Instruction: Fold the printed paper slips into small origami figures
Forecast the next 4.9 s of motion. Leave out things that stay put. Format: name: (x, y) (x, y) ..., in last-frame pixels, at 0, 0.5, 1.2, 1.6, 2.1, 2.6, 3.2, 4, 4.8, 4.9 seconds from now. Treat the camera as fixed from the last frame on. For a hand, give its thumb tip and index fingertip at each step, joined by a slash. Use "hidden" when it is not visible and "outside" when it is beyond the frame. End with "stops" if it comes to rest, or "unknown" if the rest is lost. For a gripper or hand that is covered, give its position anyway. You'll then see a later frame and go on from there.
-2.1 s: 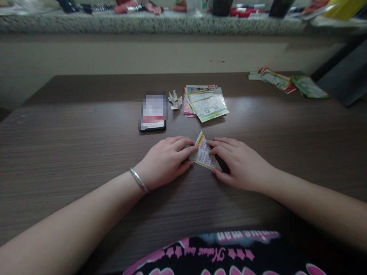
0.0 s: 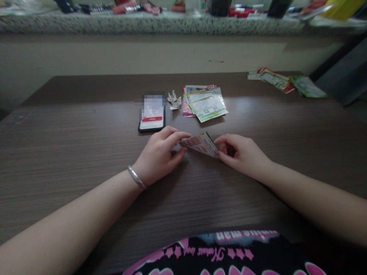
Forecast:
small square printed paper slip: (203, 144) (206, 146) (210, 149) (210, 155) (210, 153) (204, 149) (206, 146) (210, 142) (202, 148) (202, 149)
left hand: (184, 149)/(191, 137) (189, 153)/(199, 140) (190, 156)/(200, 144) (189, 156)/(198, 152) (189, 155)/(197, 151) (189, 157)/(197, 150) (191, 161)/(201, 155) (191, 163)/(197, 158) (192, 160)/(194, 148) (191, 159)/(194, 150)
right hand: (219, 154)/(215, 148) (216, 156)/(212, 149) (218, 152)/(211, 150) (215, 157)/(209, 148) (215, 167)/(209, 149) (216, 161)/(207, 155) (221, 152)/(215, 144) (227, 148)/(215, 135) (221, 155)/(209, 150) (220, 157)/(209, 151)

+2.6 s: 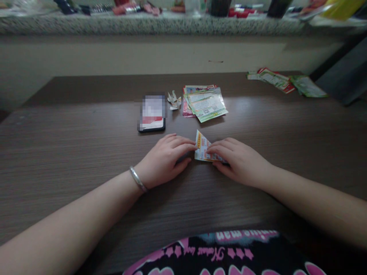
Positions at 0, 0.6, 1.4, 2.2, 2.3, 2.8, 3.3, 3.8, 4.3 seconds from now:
small square printed paper slip: (204, 150) (206, 147) (210, 144) (202, 149) stops
left hand: (189, 158)/(197, 151) (191, 163)/(200, 157) (191, 164)/(197, 159) (191, 161)/(194, 149) (191, 160)/(194, 151) (190, 157)/(190, 154) (191, 158)/(188, 158) (191, 161)/(193, 162) (190, 164)/(193, 165)
right hand: (215, 163)/(206, 156) (220, 153)/(215, 145) (226, 149)/(215, 137) (221, 157)/(209, 151) (220, 158)/(208, 152) (218, 162)/(209, 159) (219, 160)/(211, 158) (218, 164)/(208, 157) (216, 159)/(208, 158)

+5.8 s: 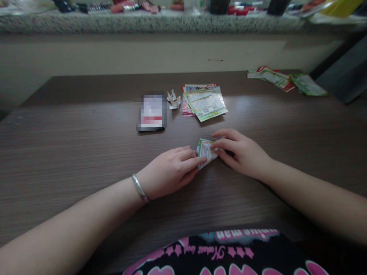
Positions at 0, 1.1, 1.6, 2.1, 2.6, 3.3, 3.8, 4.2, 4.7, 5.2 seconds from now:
small square printed paper slip: (205, 152) (208, 153) (209, 155) (209, 157) (209, 158) (207, 160) (206, 162) (206, 163) (206, 165) (205, 167)
left hand: (198, 169)/(208, 161) (196, 169)/(206, 161) (200, 177)/(210, 165) (203, 178)/(211, 172) (198, 171)/(207, 156) (197, 163)/(197, 144) (199, 162)/(199, 144) (201, 162)/(197, 151) stops
right hand: (218, 152)/(212, 149) (215, 147)/(214, 147) (217, 145)/(215, 146) (213, 144)/(210, 147) (212, 144)/(209, 146) (209, 154)/(205, 149) (207, 155)/(203, 148) (207, 160)/(202, 152) (205, 161)/(202, 154) (204, 160)/(200, 153)

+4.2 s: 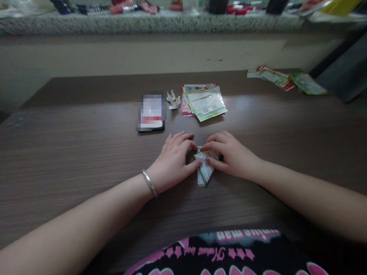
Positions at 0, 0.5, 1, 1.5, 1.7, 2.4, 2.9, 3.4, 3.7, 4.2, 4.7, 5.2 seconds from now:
small square printed paper slip: (205, 163) (206, 165) (205, 167) (206, 167) (207, 169) (203, 162) (201, 158) (199, 157) (195, 156) (195, 165) (196, 165) (201, 164)
left hand: (200, 162)/(196, 151) (202, 162)/(196, 149) (200, 161)/(195, 151) (200, 160)/(196, 150) (202, 162)/(199, 151) (199, 153)/(193, 158) (200, 152)/(196, 154) (201, 152)/(205, 145) (194, 146)/(197, 145) (187, 148)/(191, 146) (185, 149)/(186, 148) (195, 154)/(194, 155)
right hand: (207, 160)/(202, 152) (205, 161)/(202, 154) (204, 160)/(200, 153) (204, 157)/(202, 150) (205, 156)/(203, 151) (208, 156)/(206, 149) (208, 157)/(209, 152) (210, 153)/(211, 154) (210, 153)/(212, 156) (213, 177)/(201, 177) (213, 176)/(210, 177) (211, 154)/(211, 154)

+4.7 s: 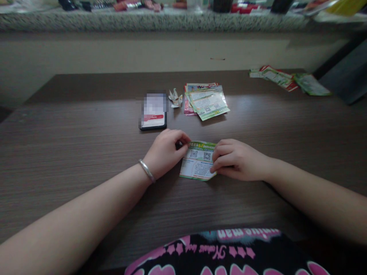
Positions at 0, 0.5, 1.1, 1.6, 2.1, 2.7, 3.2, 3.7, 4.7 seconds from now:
small square printed paper slip: (198, 161) (204, 160) (206, 162) (208, 161) (206, 157) (208, 160) (207, 161) (207, 160) (212, 151)
left hand: (187, 146)/(189, 144) (198, 151)/(197, 151) (206, 154)/(205, 152) (207, 157)/(207, 153) (206, 153)/(203, 153) (209, 154)/(207, 151) (209, 153)/(207, 151) (207, 151)/(204, 151) (206, 145)/(197, 145)
right hand: (216, 172)/(213, 173) (214, 150)/(214, 151) (212, 150)/(209, 148) (214, 146)/(210, 149) (211, 149)/(209, 146) (211, 149)/(208, 148) (212, 148)/(208, 147) (212, 147)/(211, 145) (214, 143)/(223, 120)

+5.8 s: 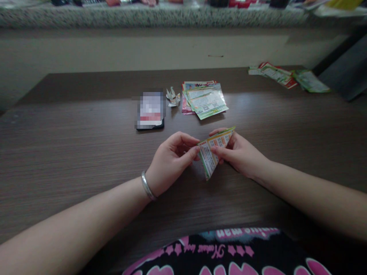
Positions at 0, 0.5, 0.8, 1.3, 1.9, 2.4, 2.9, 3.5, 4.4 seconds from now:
small square printed paper slip: (213, 150) (210, 151) (210, 152) (207, 154) (206, 155) (206, 154) (207, 154) (203, 159) (205, 170)
right hand: (209, 150)/(212, 135) (215, 142)/(216, 134) (216, 141)/(217, 133) (217, 141)/(218, 137) (215, 142)/(217, 139) (214, 146)/(215, 139) (212, 146)/(214, 140) (210, 150)/(209, 149) (205, 157)/(208, 158)

